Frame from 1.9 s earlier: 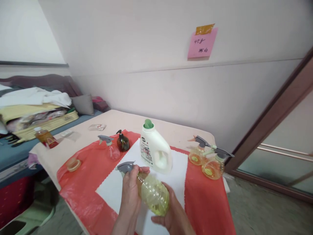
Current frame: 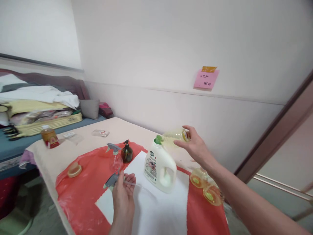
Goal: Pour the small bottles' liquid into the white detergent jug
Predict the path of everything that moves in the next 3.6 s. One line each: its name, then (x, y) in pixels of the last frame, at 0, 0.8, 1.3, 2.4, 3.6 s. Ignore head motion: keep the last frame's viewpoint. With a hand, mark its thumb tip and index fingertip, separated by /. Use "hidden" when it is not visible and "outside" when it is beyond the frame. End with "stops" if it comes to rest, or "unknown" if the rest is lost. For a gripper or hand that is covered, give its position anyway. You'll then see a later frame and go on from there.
ribbed yellow spray bottle: (174, 139) (166, 128) (179, 146) (169, 206) (159, 206)
gray and green spray head: (112, 181) (113, 181) (116, 179) (128, 180) (131, 180)
left hand: (124, 172)/(126, 175) (124, 171)/(126, 175) (128, 171)/(130, 175) (137, 175)/(142, 180) (144, 177)/(146, 183)
right hand: (176, 140)/(182, 127) (164, 124)/(170, 115) (181, 147)/(187, 137) (179, 219)/(180, 198) (171, 219)/(170, 202)

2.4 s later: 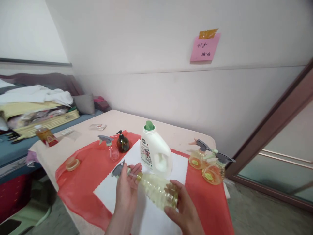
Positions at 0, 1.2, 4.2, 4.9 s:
ribbed yellow spray bottle: (159, 191) (149, 192) (100, 162) (100, 162)
ribbed yellow spray bottle: (214, 172) (214, 172) (155, 182) (156, 194)
gray and green spray head: (118, 170) (121, 170) (90, 150) (90, 150)
gray and green spray head: (223, 158) (223, 158) (137, 172) (127, 169)
left hand: (127, 164)/(132, 168) (133, 165)/(136, 171) (174, 175)/(174, 177) (137, 165)/(141, 170)
right hand: (168, 203)/(172, 182) (160, 204)/(163, 186) (182, 181)/(171, 179) (158, 208)/(165, 187)

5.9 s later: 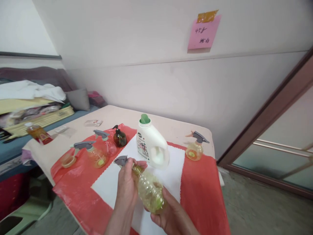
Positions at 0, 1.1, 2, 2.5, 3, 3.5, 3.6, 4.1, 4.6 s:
ribbed yellow spray bottle: (149, 189) (158, 109) (155, 107) (175, 152) (167, 177) (156, 182) (156, 183) (153, 189) (152, 188)
gray and green spray head: (121, 161) (101, 164) (103, 164) (106, 163) (94, 170) (124, 167) (125, 166) (123, 164) (121, 163)
left hand: (131, 157)/(134, 162) (117, 155)/(120, 160) (119, 155)/(122, 160) (119, 154)/(123, 159) (100, 159)/(109, 161) (135, 162)/(140, 167) (136, 162)/(139, 167) (134, 160)/(137, 166) (132, 159)/(137, 165)
right hand: (161, 186)/(152, 183) (150, 114)/(159, 95) (145, 106)/(154, 89) (179, 150)/(176, 146) (176, 178)/(177, 166) (161, 193)/(168, 175) (162, 189)/(164, 178) (158, 188)/(157, 181) (163, 180)/(153, 188)

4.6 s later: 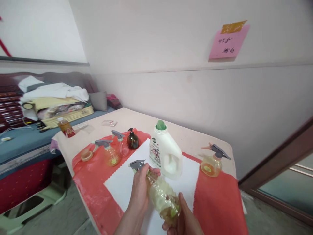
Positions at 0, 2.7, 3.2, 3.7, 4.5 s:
ribbed yellow spray bottle: (163, 197) (135, 152) stops
smooth yellow spray bottle: (212, 165) (236, 182) (173, 188) (168, 199) (170, 193)
gray and green spray head: (137, 165) (130, 138) stops
gray and peach spray head: (218, 151) (203, 159) (152, 165) (142, 171) (120, 169)
left hand: (147, 163)/(150, 170) (257, 191)/(233, 163) (180, 182)/(173, 173) (160, 171)/(161, 174) (136, 160)/(140, 163)

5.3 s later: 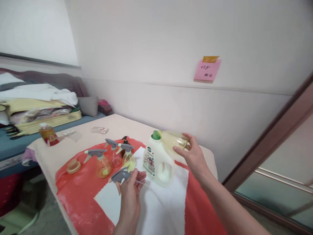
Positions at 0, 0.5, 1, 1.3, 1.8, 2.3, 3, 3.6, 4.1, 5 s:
smooth yellow spray bottle: (174, 141) (161, 124) (157, 125) (175, 144) (179, 198) (175, 200) (173, 213) (172, 205) stops
gray and peach spray head: (120, 177) (116, 177) (112, 177) (115, 177) (112, 180) (142, 183) (146, 183) (144, 179) (144, 177) (144, 181)
left hand: (136, 169)/(138, 172) (133, 168)/(135, 171) (131, 167)/(134, 172) (131, 166)/(135, 172) (123, 166)/(130, 171) (153, 177)/(157, 175) (159, 183)/(163, 186) (157, 178)/(159, 177) (156, 178)/(154, 174) (153, 179)/(157, 178)
right hand: (175, 145)/(182, 134) (159, 124)/(166, 112) (155, 123)/(162, 112) (179, 144)/(184, 136) (190, 198)/(185, 187) (179, 214)/(182, 193) (182, 197)/(168, 212) (170, 219)/(176, 195) (173, 219)/(174, 194) (170, 217)/(177, 194)

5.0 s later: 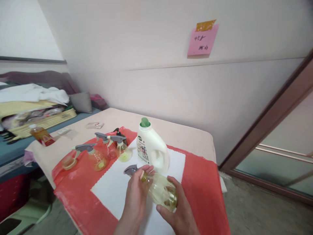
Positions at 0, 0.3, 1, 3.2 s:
smooth yellow spray bottle: (160, 189) (161, 191) (152, 190) (114, 169)
gray and peach spray head: (131, 170) (132, 171) (124, 170) (103, 158)
left hand: (142, 168)/(147, 166) (143, 169)/(150, 170) (138, 168)/(140, 172) unknown
right hand: (160, 203)/(169, 179) (161, 203)/(168, 180) (160, 202)/(164, 180) (162, 188)/(162, 193)

